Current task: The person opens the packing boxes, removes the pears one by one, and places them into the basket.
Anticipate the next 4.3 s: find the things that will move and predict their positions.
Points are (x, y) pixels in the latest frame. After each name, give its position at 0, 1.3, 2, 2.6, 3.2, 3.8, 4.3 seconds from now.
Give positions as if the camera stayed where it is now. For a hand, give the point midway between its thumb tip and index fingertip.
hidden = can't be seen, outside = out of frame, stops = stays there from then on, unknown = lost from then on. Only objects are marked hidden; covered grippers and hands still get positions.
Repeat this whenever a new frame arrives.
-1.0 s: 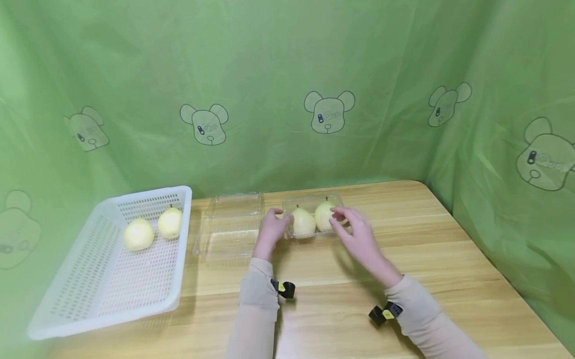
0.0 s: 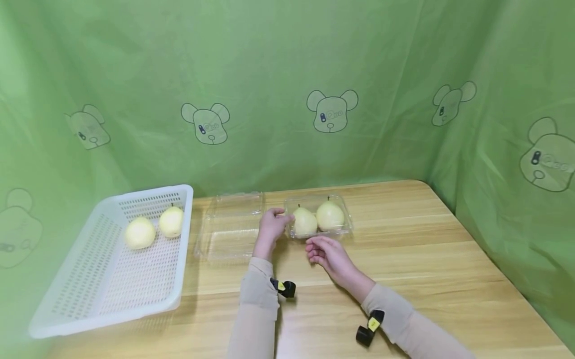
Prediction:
right hand: (323, 240) (322, 235) (323, 236) (323, 236) (323, 236) (335, 232) (338, 233)

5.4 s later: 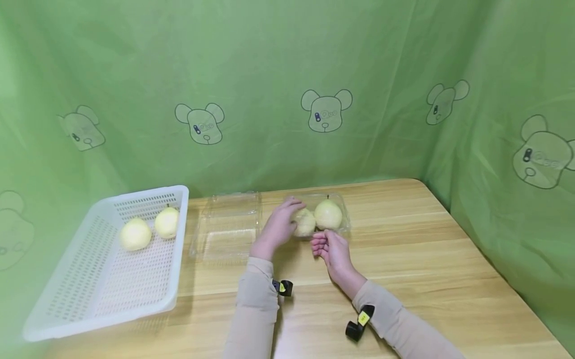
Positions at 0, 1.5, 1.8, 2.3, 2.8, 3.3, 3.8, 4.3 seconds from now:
left hand: (313, 212) (316, 205) (311, 199) (310, 199) (309, 196) (305, 193) (302, 193) (299, 194)
right hand: (332, 233) (331, 233) (331, 233) (332, 232) (330, 234) (327, 234) (334, 226) (349, 210)

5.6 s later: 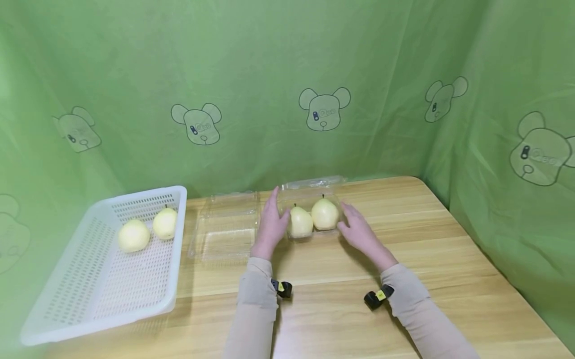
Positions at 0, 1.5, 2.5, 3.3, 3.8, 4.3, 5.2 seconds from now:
left hand: (297, 196) (291, 202) stops

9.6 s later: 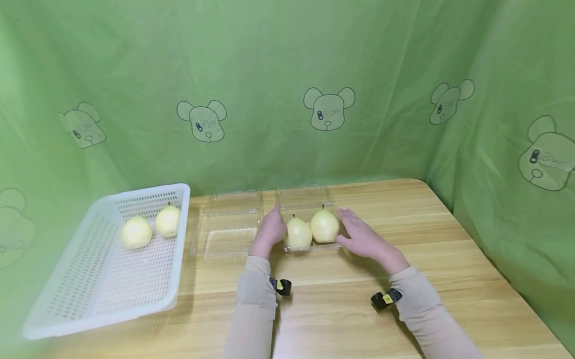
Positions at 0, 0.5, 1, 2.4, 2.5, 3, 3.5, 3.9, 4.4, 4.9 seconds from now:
left hand: (293, 210) (296, 209) (301, 205) (322, 223) (323, 224) (324, 228) (323, 228) (324, 229) (323, 221) (322, 216)

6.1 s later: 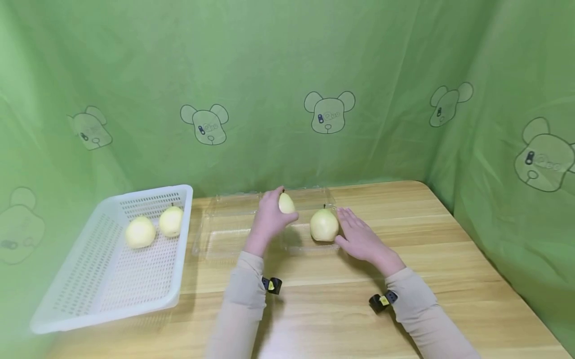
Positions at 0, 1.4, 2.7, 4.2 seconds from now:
yellow pear: (282, 206) (229, 190) (170, 200) (144, 216)
left hand: (304, 200) (251, 185) (193, 191) (167, 206)

